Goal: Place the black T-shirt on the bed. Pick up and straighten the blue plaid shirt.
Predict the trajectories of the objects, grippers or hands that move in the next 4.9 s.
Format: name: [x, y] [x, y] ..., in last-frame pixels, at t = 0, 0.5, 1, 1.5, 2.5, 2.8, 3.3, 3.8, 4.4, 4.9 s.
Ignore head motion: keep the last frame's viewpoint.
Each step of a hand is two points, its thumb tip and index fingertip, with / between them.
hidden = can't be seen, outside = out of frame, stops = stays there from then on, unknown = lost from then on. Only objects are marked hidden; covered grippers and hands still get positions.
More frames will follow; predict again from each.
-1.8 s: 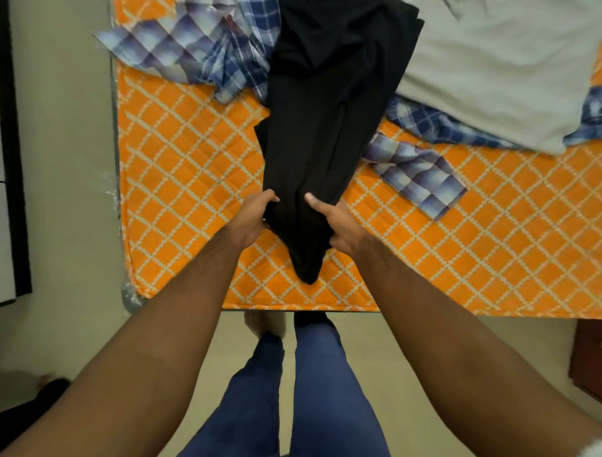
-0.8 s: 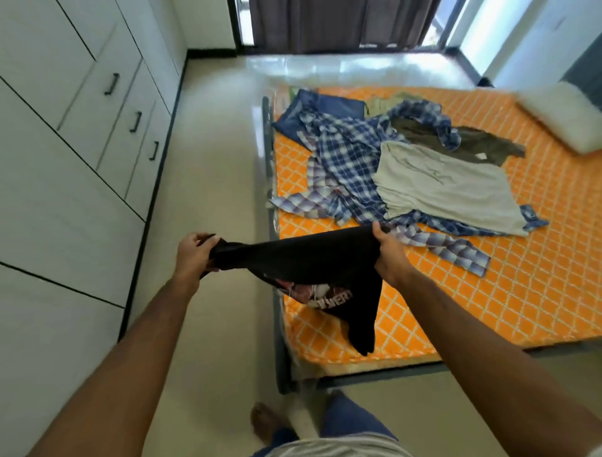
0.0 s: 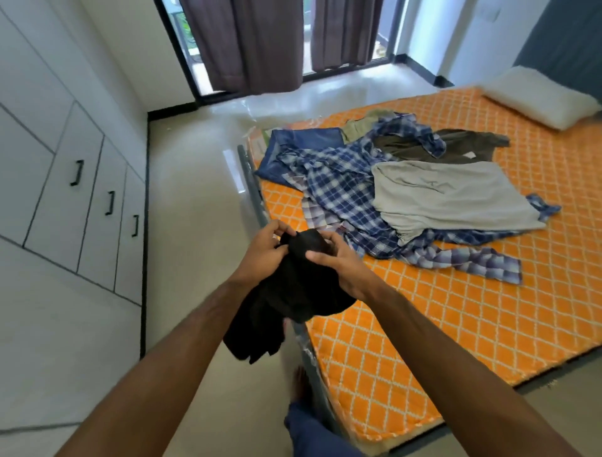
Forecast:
black T-shirt: [287, 287] [301, 145] [335, 164] [356, 210] [361, 202] [357, 188] [400, 130] [472, 102] [483, 158] [480, 145]
blue plaid shirt: [343, 193] [343, 193] [343, 193] [345, 183] [338, 202] [344, 198] [388, 172] [432, 169] [421, 198] [424, 171]
purple and white checked shirt: [325, 219] [325, 219] [325, 219] [325, 219] [325, 219] [314, 193] [358, 145] [408, 80] [419, 177] [419, 177]
light grey sweatshirt: [447, 196] [447, 196] [447, 196] [447, 196] [447, 196] [447, 196] [460, 175] [505, 127] [478, 144] [478, 144]
dark brown garment: [447, 146] [447, 146] [447, 146] [447, 146] [447, 146] [447, 146] [453, 124] [449, 128] [441, 136] [441, 136]
khaki trousers: [365, 125] [365, 125] [365, 125] [365, 125] [365, 125] [365, 125] [372, 119] [397, 121] [403, 133] [403, 133]
blue jeans: [296, 151] [296, 151] [296, 151] [296, 151] [310, 132] [313, 136] [352, 105] [392, 91] [386, 150] [386, 150]
left hand: [287, 251]/[293, 237] [310, 157]/[314, 154] [307, 168]/[311, 170] [314, 165]/[312, 161] [343, 151]/[333, 145] [349, 150]/[345, 154] [393, 117]/[394, 119] [442, 114]/[443, 108] [433, 167]/[443, 145] [419, 149]/[420, 150]
right hand: [304, 257]/[311, 239] [312, 194]/[318, 180] [346, 177]/[360, 178] [367, 215]/[392, 233] [364, 191]/[378, 209] [360, 179]/[372, 198] [400, 139]/[404, 136] [470, 129]/[477, 125] [449, 181]/[464, 184] [449, 172]/[469, 170]

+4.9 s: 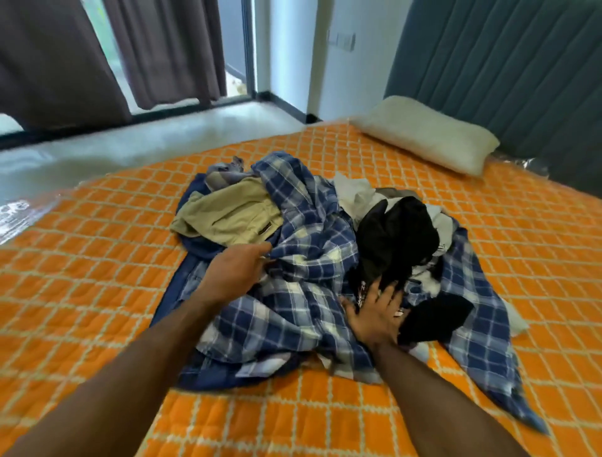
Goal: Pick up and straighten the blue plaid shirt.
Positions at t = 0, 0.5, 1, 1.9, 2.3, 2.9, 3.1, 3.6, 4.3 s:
black T-shirt: [400, 254] outside stops
blue plaid shirt: [301, 273] [263, 291] [91, 153] hidden hidden outside [9, 448] outside hidden
left hand: [261, 257]/[265, 260] [212, 316]/[205, 323] outside unknown
right hand: [343, 291]/[380, 277] [286, 312]/[313, 278] [267, 133]/[245, 101] unknown

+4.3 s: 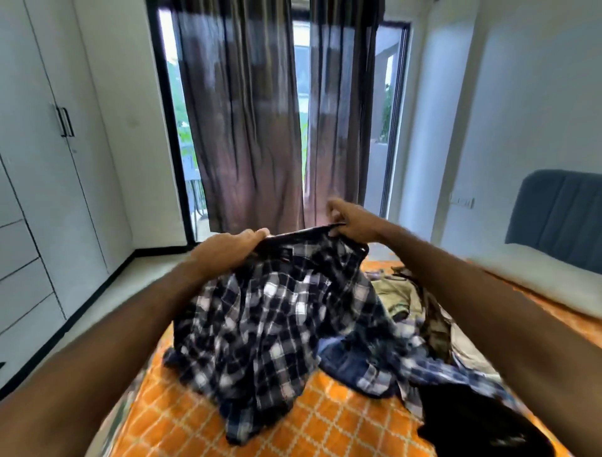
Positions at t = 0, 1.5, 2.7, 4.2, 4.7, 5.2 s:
blue plaid shirt: [273, 320] [271, 377] [259, 231] [281, 251] [265, 248] [254, 317]
left hand: [253, 253]/[267, 229] [233, 265]/[228, 278] [245, 53]/[246, 40] [253, 178]/[245, 172] [205, 154]/[211, 173] [192, 230]/[197, 217]
right hand: [334, 232]/[331, 217] [304, 307]/[304, 309] [260, 64]/[256, 14] [331, 119]/[319, 106] [340, 141]/[336, 138] [297, 196]/[291, 196]

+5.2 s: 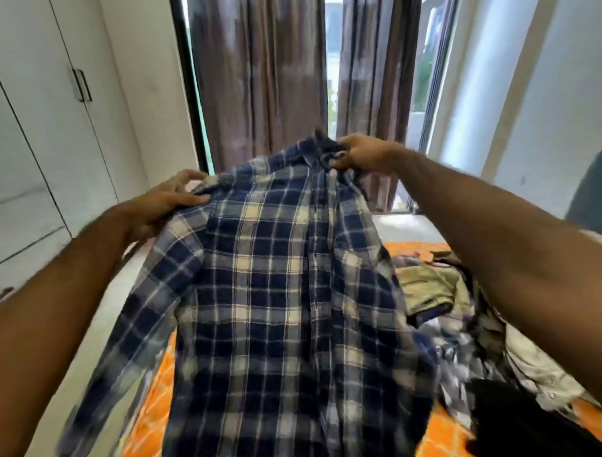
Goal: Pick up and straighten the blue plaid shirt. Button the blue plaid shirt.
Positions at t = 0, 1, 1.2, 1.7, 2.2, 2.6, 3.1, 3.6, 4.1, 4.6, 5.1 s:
black T-shirt: [522, 424] [522, 424] [522, 424] [542, 398] outside outside stops
blue plaid shirt: [282, 311] [244, 349] [244, 349] [244, 349] [244, 349] [244, 349] [244, 349] [288, 360] [283, 364] [291, 361] [294, 350]
purple and white checked shirt: [456, 363] [456, 363] [444, 349] [487, 360] [584, 438] outside outside outside stops
light grey sweatshirt: [536, 367] [536, 367] [536, 367] outside outside outside stops
dark brown garment: [487, 325] [487, 325] [487, 325] [521, 282] outside outside stops
khaki trousers: [433, 287] [419, 276] [418, 279] [459, 295] [552, 338] [563, 345] stops
blue jeans: [425, 339] [379, 349] [377, 348] [408, 344] [503, 400] [553, 399] [583, 407] [569, 406] stops
left hand: [209, 205]/[215, 189] [366, 316]/[357, 309] [396, 309]/[366, 298] [463, 319]/[448, 315] [560, 378]/[544, 366] [557, 389]/[555, 404] [580, 440]/[576, 445] [320, 398]/[306, 371] [303, 449]/[299, 401] [306, 443]/[304, 411] [292, 402]/[304, 384]
right hand: [336, 166]/[329, 165] [385, 310]/[395, 285] [423, 299]/[438, 267] [490, 317]/[491, 300] [596, 379]/outside outside/[545, 433] outside/[580, 437] [360, 401]/[368, 396] [406, 377]/[413, 371] [350, 451]/[335, 428] [358, 397]/[348, 377]

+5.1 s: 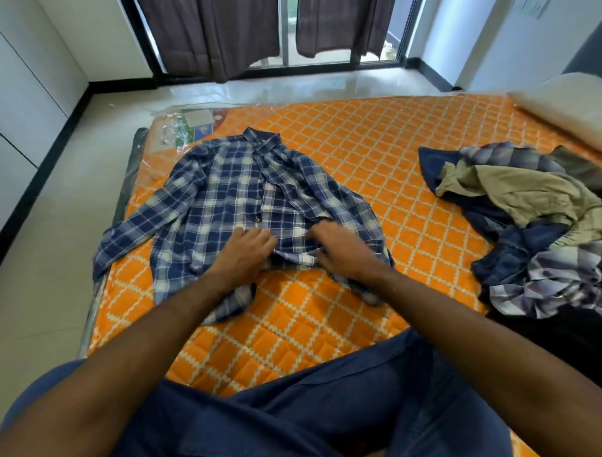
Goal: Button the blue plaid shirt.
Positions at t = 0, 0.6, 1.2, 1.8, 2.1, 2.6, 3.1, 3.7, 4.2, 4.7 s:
blue plaid shirt: [254, 212] [256, 213] [256, 225] [259, 220] [258, 223] [261, 221] [261, 228] [266, 249] [262, 242] [259, 242]
left hand: [256, 258]/[267, 243] [243, 278]/[252, 279] [276, 296]/[289, 281] [275, 298]/[281, 276] [287, 305]/[287, 290] [300, 272]/[290, 260] [275, 300]/[271, 300] [241, 332]/[237, 296] [167, 270]/[161, 261] [165, 294]/[145, 253]
right hand: [319, 249]/[310, 234] [343, 258]/[336, 257] [372, 297]/[353, 285] [343, 294]/[332, 277] [336, 280]/[323, 268] [323, 266]/[328, 271] [317, 297]/[326, 297] [339, 315]/[344, 316] [235, 314]/[227, 294] [185, 313]/[194, 297]

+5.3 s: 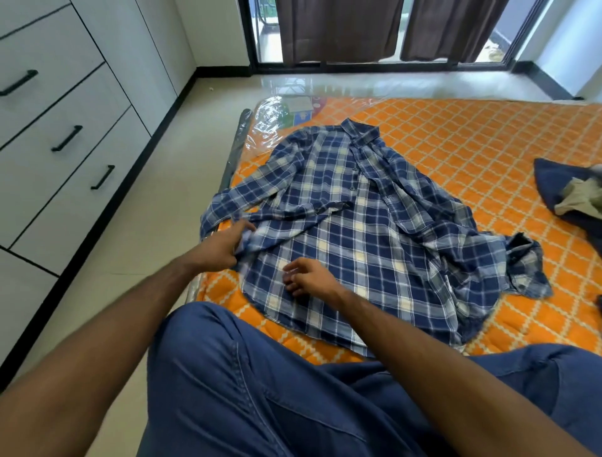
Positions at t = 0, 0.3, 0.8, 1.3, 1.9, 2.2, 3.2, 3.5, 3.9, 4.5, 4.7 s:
blue plaid shirt: [353, 231] [351, 231] [349, 232] [361, 235] [367, 230] [356, 232] [358, 235] [353, 223] [359, 206] [359, 202] [356, 198]
left hand: [236, 260]/[253, 232] [248, 294]/[262, 294] [271, 235]/[273, 222] [363, 262]/[348, 263] [382, 242]/[380, 254] [377, 249]/[372, 246] [380, 244]/[366, 223] [404, 196]/[400, 186] [405, 160]/[386, 155] [344, 147]/[347, 140] [323, 137]/[318, 123]
right hand: [295, 280]/[286, 273] [298, 275]/[296, 265] [364, 250]/[360, 243] [470, 245]/[470, 226] [450, 251]/[459, 254] [378, 308]/[367, 305] [445, 268]/[446, 269] [430, 207]/[445, 189] [434, 201]/[436, 199] [439, 155]/[442, 148] [422, 161]/[421, 166]

